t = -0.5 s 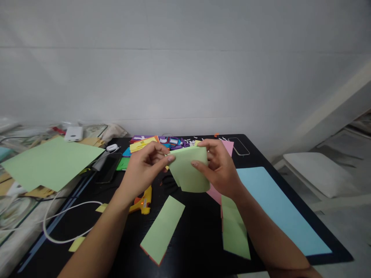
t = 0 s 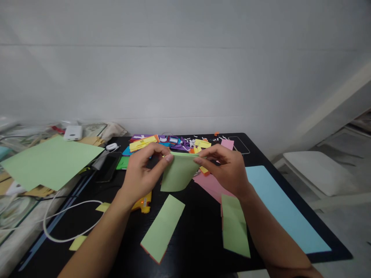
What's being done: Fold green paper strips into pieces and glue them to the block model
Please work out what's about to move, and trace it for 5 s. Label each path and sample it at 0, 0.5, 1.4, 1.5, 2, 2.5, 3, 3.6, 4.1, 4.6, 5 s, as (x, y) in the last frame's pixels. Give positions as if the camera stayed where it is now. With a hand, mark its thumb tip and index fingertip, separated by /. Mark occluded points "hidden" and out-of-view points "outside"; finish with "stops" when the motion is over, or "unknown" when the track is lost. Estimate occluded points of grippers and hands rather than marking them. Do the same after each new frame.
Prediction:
folded light green paper sheet: (179, 171) (177, 173) (180, 172) (175, 177) (181, 187) (187, 182) (188, 182) (186, 187) (177, 176) (175, 177) (173, 177)
left hand: (171, 156)/(170, 158) (170, 152)/(164, 156) (172, 153)/(169, 154) (174, 155)/(171, 156) (180, 162)/(180, 158) (183, 169)/(192, 162) (182, 168)/(193, 163) (183, 168)/(187, 163) (165, 154)/(164, 157) (164, 158)/(165, 160) (170, 166)/(172, 167)
right hand: (195, 158)/(200, 158) (195, 162)/(200, 161) (201, 157)/(203, 155) (197, 160)/(199, 158) (193, 164)/(188, 161) (195, 162)/(192, 162) (197, 162)/(192, 161) (195, 163)/(190, 164) (198, 166)/(202, 159) (197, 167)/(203, 165) (193, 168)/(196, 165)

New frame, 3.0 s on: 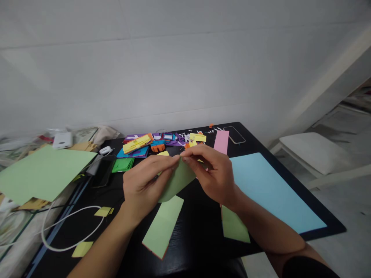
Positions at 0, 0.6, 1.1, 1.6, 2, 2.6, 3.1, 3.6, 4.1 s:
folded light green paper sheet: (178, 179) (176, 185) (166, 175) (164, 176) (163, 176) (164, 180) (165, 182) (170, 174) (181, 171)
left hand: (172, 166)/(182, 159) (173, 165)/(176, 160) (152, 153)/(152, 156) (150, 158)/(152, 159) (158, 165)/(159, 166) (142, 158)/(144, 156) (142, 153)/(144, 153) (148, 148)/(149, 150) (157, 149)/(157, 155)
right hand: (186, 158)/(181, 158) (184, 159)/(178, 161) (188, 161)/(191, 154) (187, 163)/(193, 160) (184, 164)/(187, 160) (190, 157)/(198, 145) (188, 157)/(190, 149) (183, 150)/(186, 157) (186, 142)/(188, 152)

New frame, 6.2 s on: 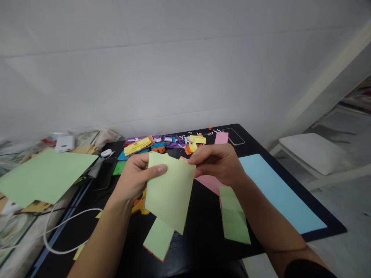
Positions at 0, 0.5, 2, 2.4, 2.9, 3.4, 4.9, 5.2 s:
folded light green paper sheet: (170, 190) (172, 173) (174, 161) (176, 161) (177, 157) (179, 152) (167, 183) (172, 183)
left hand: (169, 166)/(167, 166) (167, 160)/(165, 160) (157, 147)/(156, 154) (160, 150)/(158, 159) (165, 152)/(163, 159) (167, 152)/(164, 159) (163, 162)/(160, 168) (168, 164)/(166, 169)
right hand: (190, 179)/(193, 163) (183, 159)/(187, 154) (181, 157)/(185, 159) (184, 154)/(190, 157) (188, 150)/(192, 153) (191, 144)/(196, 151) (189, 157)/(192, 159) (177, 166)/(178, 170)

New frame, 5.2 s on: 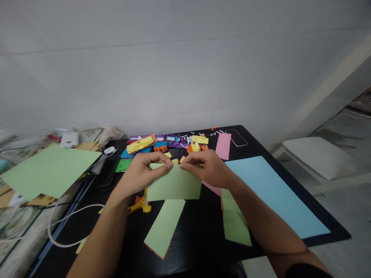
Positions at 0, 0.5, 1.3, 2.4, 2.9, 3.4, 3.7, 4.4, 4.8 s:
folded light green paper sheet: (175, 182) (183, 174) (184, 160) (189, 166) (188, 161) (181, 157) (176, 156) (175, 132) (172, 138)
left hand: (171, 163)/(169, 168) (161, 154)/(159, 159) (166, 153)/(164, 149) unknown
right hand: (180, 165)/(181, 169) (189, 156)/(190, 161) (188, 148)/(192, 155) (196, 143)/(196, 145) (197, 142)/(194, 143) (200, 137)/(197, 137) (192, 146)/(194, 137) (195, 144)/(195, 141) (191, 149)/(189, 145)

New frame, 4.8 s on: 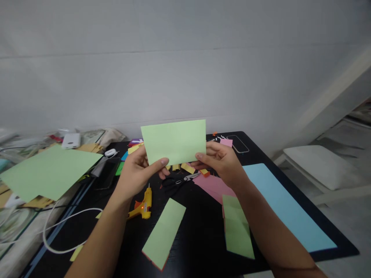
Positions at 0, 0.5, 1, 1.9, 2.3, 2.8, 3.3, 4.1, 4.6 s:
folded light green paper sheet: (176, 143) (176, 145) (176, 147) (211, 164) (204, 172) (186, 166) (183, 165) (155, 204) (156, 233)
green-backed paper block panel: (237, 226) (237, 226) (237, 226) (237, 226) (237, 226) (237, 226) (237, 226) (238, 227) (201, 228)
left hand: (170, 158)/(163, 154) (171, 161)/(165, 164) (172, 163)/(169, 170) (183, 183)/(199, 173) (166, 164)/(160, 167) (167, 161)/(169, 159) (171, 160)/(171, 155) (148, 206)/(143, 205) (143, 237)/(143, 231)
right hand: (194, 154)/(193, 150) (193, 157)/(192, 156) (192, 161)/(190, 159) (210, 144)/(223, 136) (205, 153)/(209, 152) (198, 157)/(197, 152) (194, 160)/(191, 151) (229, 213)/(225, 207) (193, 246)/(188, 225)

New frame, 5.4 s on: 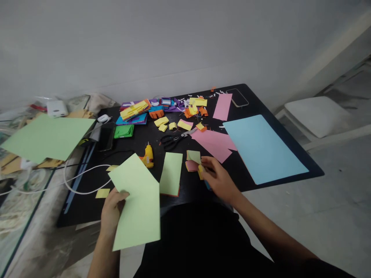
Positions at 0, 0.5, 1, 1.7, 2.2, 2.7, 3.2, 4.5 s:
folded light green paper sheet: (138, 201) (142, 193) (144, 196) (169, 135) (177, 135) stops
green-backed paper block panel: (171, 174) (171, 174) (172, 174) (189, 194) (209, 163) (208, 167) (209, 173) (190, 173)
green-backed paper block panel: (197, 166) (206, 163) (208, 165) (208, 165) hidden hidden hidden (190, 176)
left hand: (131, 192)/(128, 192) (143, 189)/(143, 180) (142, 191)/(141, 183) (155, 137)/(146, 124) (201, 149)/(202, 144) (204, 152)/(204, 151) (198, 163)/(208, 148) (185, 178)/(181, 169)
right hand: (202, 171)/(199, 160) (205, 169)/(200, 161) (177, 186)/(171, 176) (196, 192)/(190, 188) (211, 163)/(210, 157) (209, 175)/(214, 159) (212, 181)/(211, 165) (199, 177)/(199, 170)

